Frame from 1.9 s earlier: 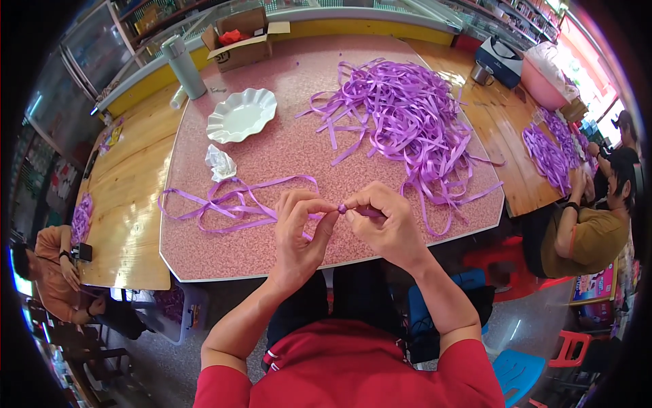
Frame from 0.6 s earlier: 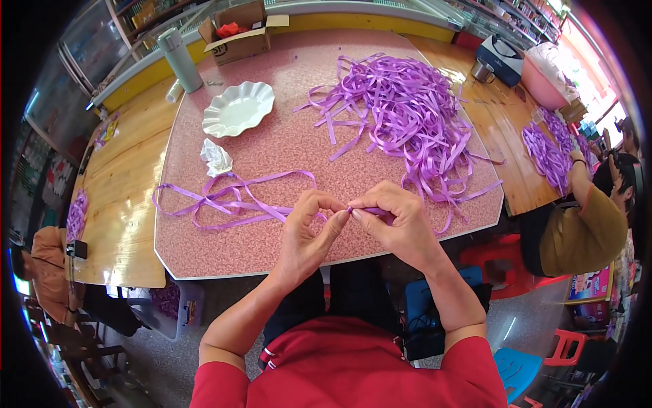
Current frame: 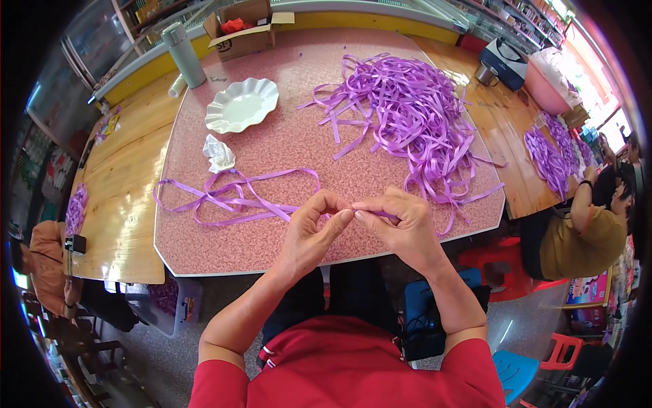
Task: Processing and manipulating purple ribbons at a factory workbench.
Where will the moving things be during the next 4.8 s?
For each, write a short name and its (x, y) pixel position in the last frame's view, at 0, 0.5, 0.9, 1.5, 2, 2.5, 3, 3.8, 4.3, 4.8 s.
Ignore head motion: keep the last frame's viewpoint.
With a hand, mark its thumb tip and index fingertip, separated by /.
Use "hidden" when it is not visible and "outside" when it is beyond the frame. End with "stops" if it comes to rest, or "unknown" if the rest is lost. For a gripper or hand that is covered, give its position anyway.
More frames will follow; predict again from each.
purple ribbon with bead: (308, 213) (309, 214) (310, 214) (302, 213) (302, 230) (288, 211) stops
purple ribbon with bead: hidden hidden hidden hidden hidden (383, 220) (350, 230) (336, 244) (356, 204) (345, 200)
left hand: (350, 214)/(347, 213) (351, 216)/(346, 214) (350, 216)/(347, 215) (343, 243)/(337, 236) (282, 242)/(275, 241) (332, 233)/(332, 212) (341, 238)/(341, 227) (293, 249)/(292, 250) (203, 200)/(203, 207) (166, 191)/(173, 192)
right hand: (361, 216)/(359, 205) (365, 222)/(363, 210) (367, 221)/(368, 217) (360, 235)/(363, 233) (360, 230)/(356, 218) (395, 219)/(390, 203) (355, 242)/(357, 226) (372, 251)/(371, 240) (474, 213)/(474, 211) (481, 207)/(477, 209)

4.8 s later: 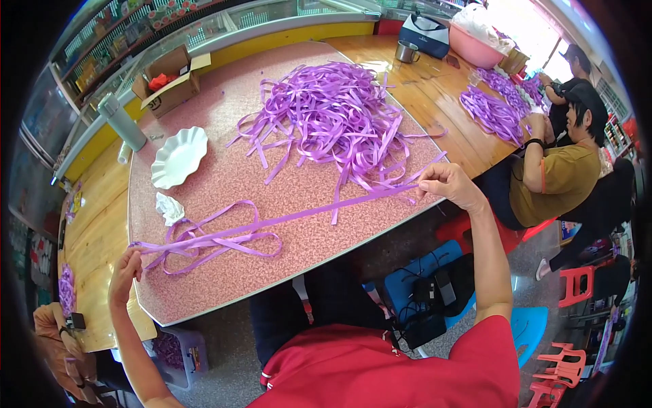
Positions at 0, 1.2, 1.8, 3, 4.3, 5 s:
purple ribbon with bead: (285, 218) (320, 232) (288, 209) (287, 243) (292, 252) (292, 256)
left hand: (137, 253)/(143, 252) (334, 224)/(365, 201) (167, 216)/(180, 198) (266, 228)/(280, 209) (275, 236)/(278, 230) (282, 241)/(281, 234)
right hand: (422, 184)/(421, 187) (358, 249)/(361, 232) (499, 197)/(491, 186) (288, 232)/(285, 223) (294, 230)/(283, 219) (293, 240)/(282, 229)

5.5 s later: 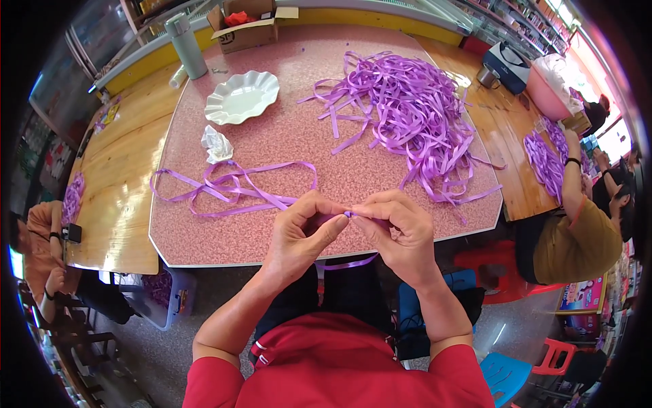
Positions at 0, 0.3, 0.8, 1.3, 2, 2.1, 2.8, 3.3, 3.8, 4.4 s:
purple ribbon with bead: (347, 237) (347, 237) (347, 237) (350, 240) (352, 234) (353, 234) (354, 240) (364, 223) (352, 238) (341, 250)
left hand: (344, 220)/(344, 214) (342, 220)/(342, 215) (342, 222)/(342, 217) (346, 228)/(344, 222) (344, 220)/(344, 212) (345, 222)/(345, 213) (347, 230)/(348, 223) (361, 223)/(362, 209) (346, 219)/(347, 226) (328, 225)/(341, 232)
right hand: (359, 221)/(359, 212) (357, 223)/(356, 214) (356, 222)/(354, 214) (359, 229)/(355, 219) (360, 221)/(360, 204) (359, 225)/(361, 209) (362, 232)/(363, 223) (371, 219)/(373, 206) (356, 230)/(358, 218) (347, 241)/(347, 231)

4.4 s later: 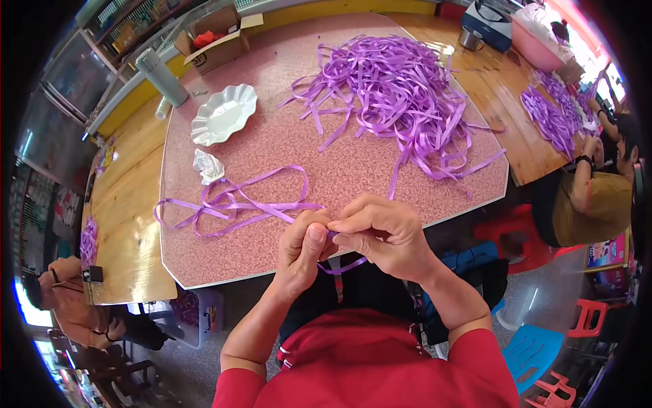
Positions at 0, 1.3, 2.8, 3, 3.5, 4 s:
purple ribbon with bead: (336, 250) (347, 242) (337, 169) (308, 154) (287, 167) (290, 172)
left hand: (318, 226)/(336, 231) (334, 219)/(348, 225) (257, 116)/(293, 126) (238, 107)/(268, 115) (264, 135)/(283, 143) (269, 140)/(286, 145)
right hand: (340, 239)/(337, 231) (354, 231)/(350, 219) (293, 122)/(284, 113) (264, 104)/(258, 100) (278, 133)/(278, 124) (280, 140)/(282, 127)

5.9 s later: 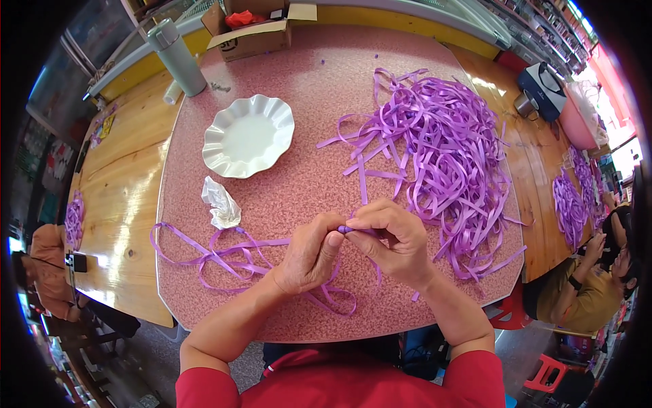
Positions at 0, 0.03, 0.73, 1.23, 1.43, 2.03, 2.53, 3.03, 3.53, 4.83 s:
purple ribbon with bead: (351, 275) (351, 275) (354, 281) (354, 281) (354, 281) (365, 281) (366, 279) (365, 277) (370, 284) (361, 279)
left hand: (343, 236)/(346, 225) (342, 236)/(346, 226) (337, 223)/(346, 235) (337, 232)/(342, 227) (343, 235)/(342, 230) (337, 220)/(347, 238) (339, 225)/(343, 223) (344, 226)/(344, 213) (348, 232)/(346, 217) (324, 285)/(332, 276)
right hand: (352, 237)/(353, 224) (352, 237)/(353, 225) (351, 233)/(347, 225) (349, 235)/(350, 223) (349, 240)/(351, 230) (349, 235)/(350, 224) (351, 234)/(355, 219) (357, 227)/(359, 216) (361, 228)/(354, 216) (472, 236)/(473, 229)

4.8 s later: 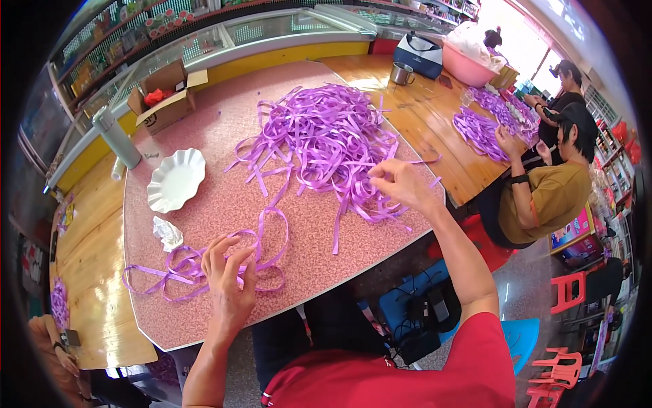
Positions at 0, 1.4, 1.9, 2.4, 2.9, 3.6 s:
purple ribbon with bead: (267, 240) (239, 266) stops
purple ribbon strand: (362, 178) (287, 231) (299, 245) (303, 245) (279, 244) (302, 237)
left hand: (252, 265)/(250, 250) (278, 260)/(289, 264) (276, 262)/(277, 254) (282, 263)/(293, 264) (256, 231)/(258, 240) (207, 199)/(203, 198)
right hand: (371, 187)/(371, 183) (296, 234)/(297, 230) (312, 224)/(310, 219) (331, 234)/(327, 226) (284, 228)/(277, 221) (258, 207)/(258, 204)

